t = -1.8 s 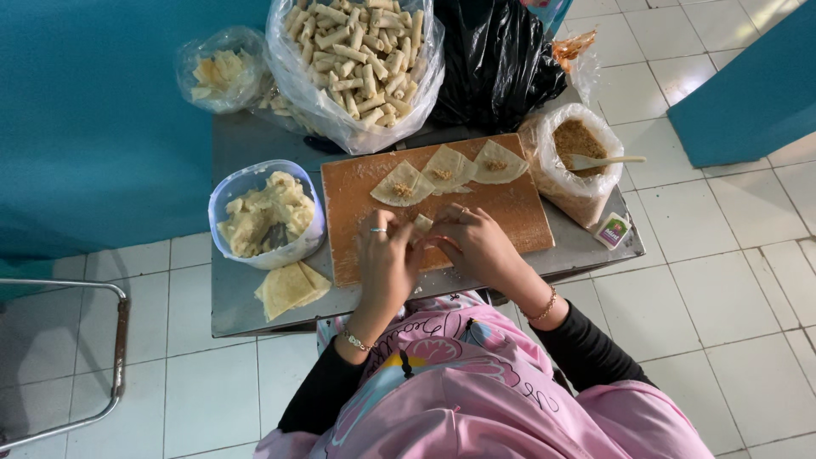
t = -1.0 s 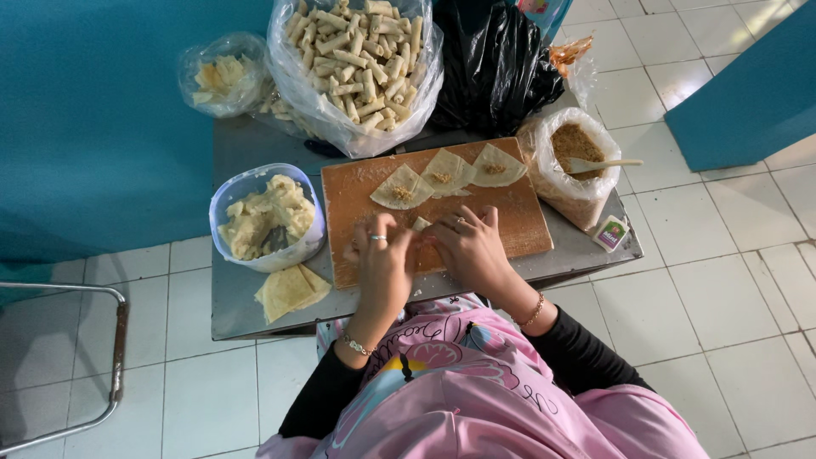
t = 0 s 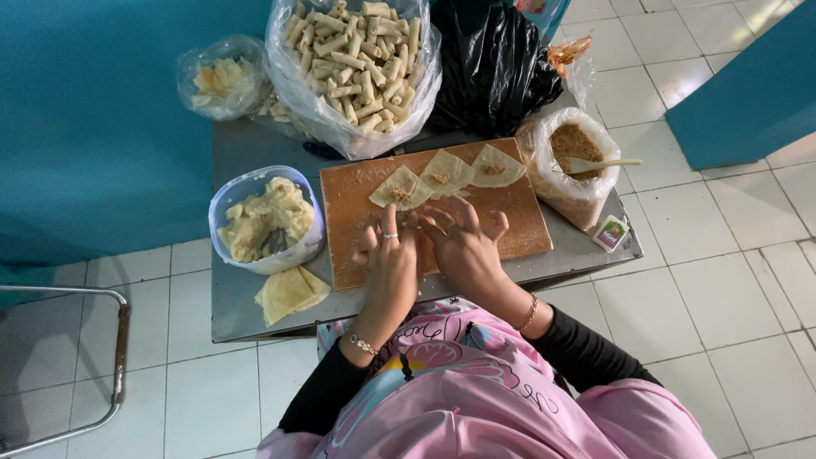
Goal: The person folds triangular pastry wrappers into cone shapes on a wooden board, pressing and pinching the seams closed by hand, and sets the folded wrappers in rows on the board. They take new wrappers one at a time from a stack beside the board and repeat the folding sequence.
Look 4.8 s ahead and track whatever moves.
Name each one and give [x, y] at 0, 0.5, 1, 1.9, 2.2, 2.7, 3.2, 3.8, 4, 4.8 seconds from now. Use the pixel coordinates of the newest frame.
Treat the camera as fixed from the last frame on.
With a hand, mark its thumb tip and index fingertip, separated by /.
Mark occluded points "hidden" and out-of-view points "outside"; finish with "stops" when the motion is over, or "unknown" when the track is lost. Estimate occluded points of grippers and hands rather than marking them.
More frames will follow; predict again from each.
filled pastry wrapper: [400, 191] [400, 191] [400, 191] [407, 185] [410, 186] [413, 213] [420, 229] [419, 227] stops
left hand: [407, 252]/[409, 217] [387, 243]/[384, 199] [383, 218]/[379, 206] [384, 194]/[382, 188] [392, 185]/[389, 176] [399, 217]/[390, 197] [407, 238]/[404, 211] [417, 244]/[419, 219] [418, 245]/[420, 222] [416, 241]/[415, 233]
right hand: [435, 244]/[420, 219] [427, 229]/[418, 212] [426, 204]/[436, 199] [426, 192]/[435, 181] [428, 189]/[427, 173] [436, 208]/[436, 184] [439, 233]/[434, 205] [430, 231]/[455, 190] [429, 239]/[443, 195] [430, 236]/[428, 207]

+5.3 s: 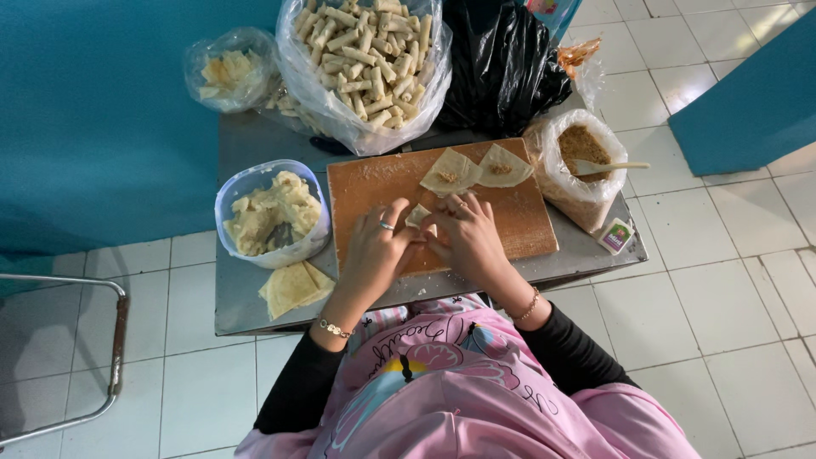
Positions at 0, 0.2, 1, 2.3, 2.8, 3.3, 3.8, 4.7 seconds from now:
left hand: [419, 247]/[415, 235] [418, 238]/[415, 228] [418, 233]/[415, 225] [394, 233]/[406, 200] [378, 229]/[381, 210] [400, 217]/[396, 204] [431, 185]/[422, 177] [432, 177]/[435, 155]
right hand: [427, 241]/[426, 227] [430, 244]/[427, 228] [425, 238]/[425, 224] [435, 230]/[420, 204] [423, 211]/[417, 199] [383, 122]/[392, 57] [467, 176]/[477, 162] [466, 174]/[474, 154]

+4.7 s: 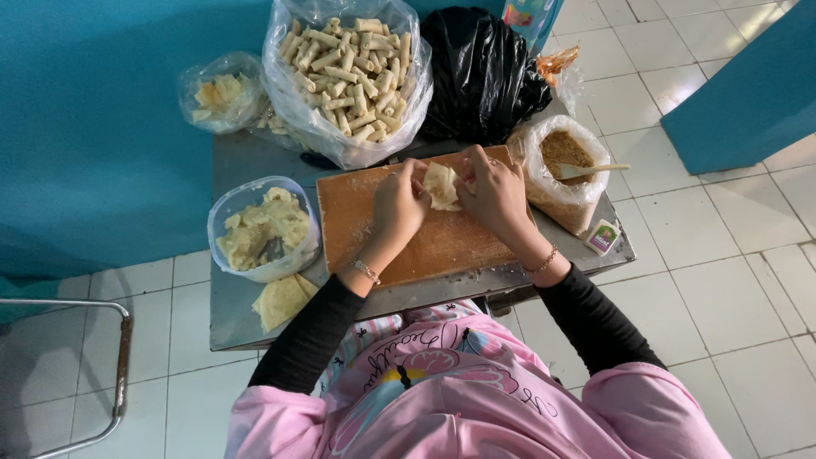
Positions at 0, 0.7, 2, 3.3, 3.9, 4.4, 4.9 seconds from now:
filled pastry wrapper: [441, 186] [437, 240] [442, 239] [444, 241] [445, 238] [443, 230] [444, 227]
left hand: [425, 187]/[426, 166] [421, 248]/[417, 224] [425, 247]/[421, 228] [435, 254]/[450, 227] [438, 270]/[442, 250] [441, 248]/[435, 246] [429, 248]/[435, 236]
right hand: [458, 182]/[464, 162] [458, 243]/[472, 218] [464, 259]/[447, 247] [462, 250]/[467, 218] [462, 257]/[460, 212] [457, 254]/[461, 229] [452, 250]/[447, 235]

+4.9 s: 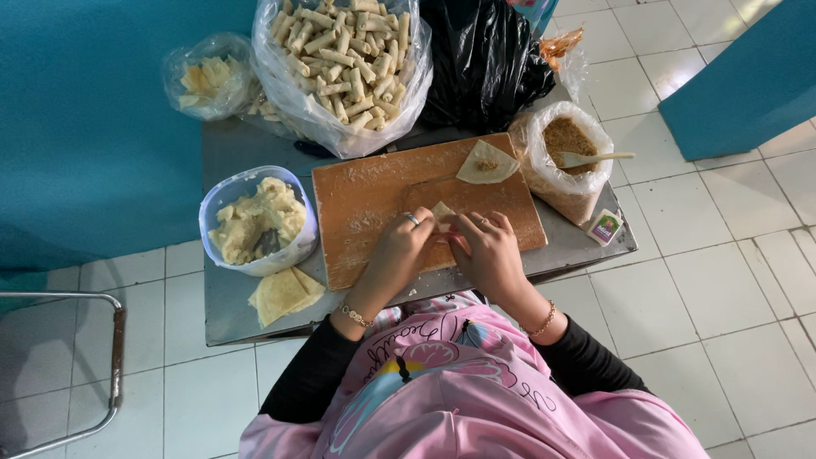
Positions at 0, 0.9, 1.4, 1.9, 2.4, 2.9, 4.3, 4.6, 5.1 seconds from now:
filled pastry wrapper: [442, 217] [444, 215] [444, 215] [441, 216] [440, 215] [441, 210] [434, 195] [445, 195] hidden
left hand: [426, 237]/[433, 225] [437, 236]/[435, 229] [438, 232]/[435, 226] [430, 238]/[428, 232] [435, 231]/[432, 225] [439, 225]/[436, 219] [403, 229]/[415, 187] [400, 238]/[409, 209] [439, 196]/[436, 190]
right hand: [450, 239]/[445, 224] [450, 247]/[446, 214] [451, 237]/[449, 228] [453, 240]/[443, 227] [446, 236]/[447, 226] [448, 234]/[444, 220] [441, 210]/[438, 187] [448, 201]/[442, 192] [422, 96]/[423, 46]

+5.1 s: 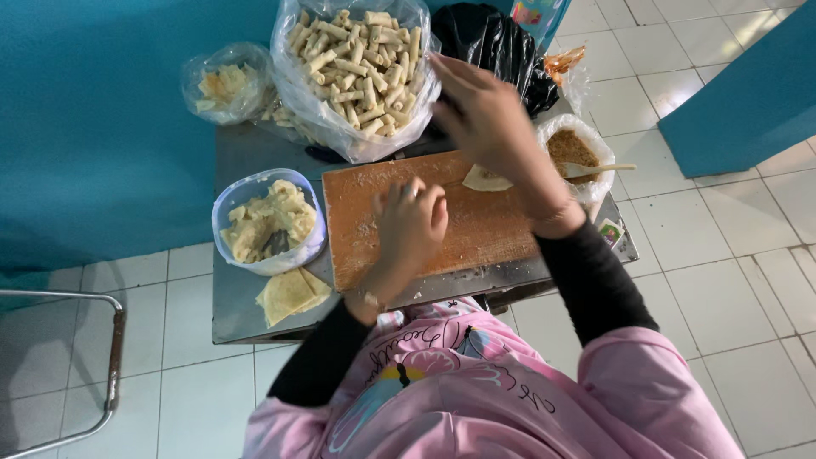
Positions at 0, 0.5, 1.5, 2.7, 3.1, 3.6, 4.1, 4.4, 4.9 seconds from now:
filled pastry wrapper: [485, 180] [493, 172] [486, 198] [475, 237] [475, 236] [476, 240] [474, 229] stops
left hand: [444, 205]/[441, 199] [467, 172]/[468, 166] [465, 199]/[460, 197] [463, 257]/[479, 224] [460, 254]/[475, 226] [463, 274]/[463, 245] [470, 253]/[456, 249] [463, 245]/[454, 244] [462, 259]/[459, 245]
right hand: [430, 107]/[432, 59] [509, 169]/[513, 158] [502, 199]/[504, 186] [487, 247]/[503, 207] [481, 245]/[487, 202] [471, 278]/[478, 215] [482, 252]/[478, 221] [480, 250]/[476, 243] [477, 262]/[472, 245]

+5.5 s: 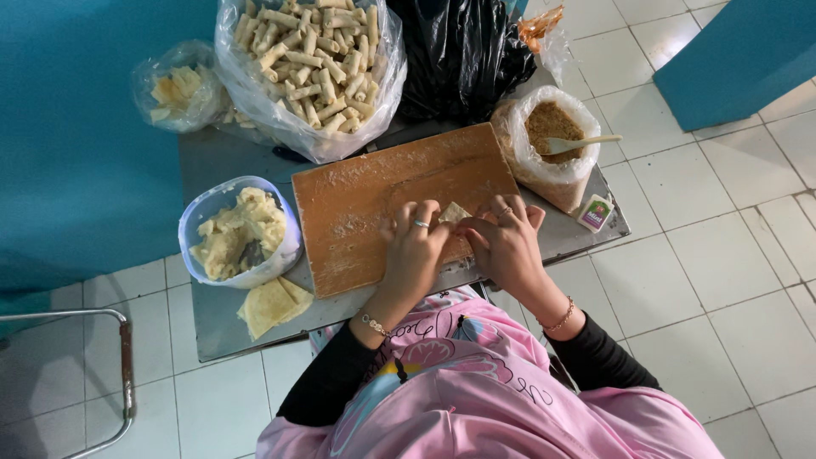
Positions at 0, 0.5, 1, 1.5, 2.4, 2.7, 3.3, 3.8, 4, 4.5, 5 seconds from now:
filled pastry wrapper: [454, 215] [452, 214] [448, 206] [444, 197] hidden hidden hidden hidden hidden hidden hidden
stack of pastry wrappers: [274, 306] [274, 306] [274, 306] [274, 306] [286, 287] [289, 288] [296, 286] [301, 284] [293, 280] [296, 280] [305, 275]
left hand: [444, 238]/[451, 227] [442, 236]/[451, 219] [439, 226]/[441, 194] [420, 228]/[419, 194] [289, 289]/[258, 281] [284, 282]/[260, 278] [287, 282]/[270, 273] [302, 280]/[275, 278] [295, 271]/[280, 268] [265, 267]/[268, 261] [301, 270]/[274, 249]
right hand: [466, 234]/[460, 226] [464, 235]/[460, 224] [468, 231]/[456, 204] [463, 220]/[451, 193] [365, 132]/[350, 63] [392, 200]/[377, 148] [330, 255]/[301, 226] [303, 252]/[286, 223] [321, 284]/[316, 264] [310, 272]/[305, 254] [350, 230]/[349, 220]

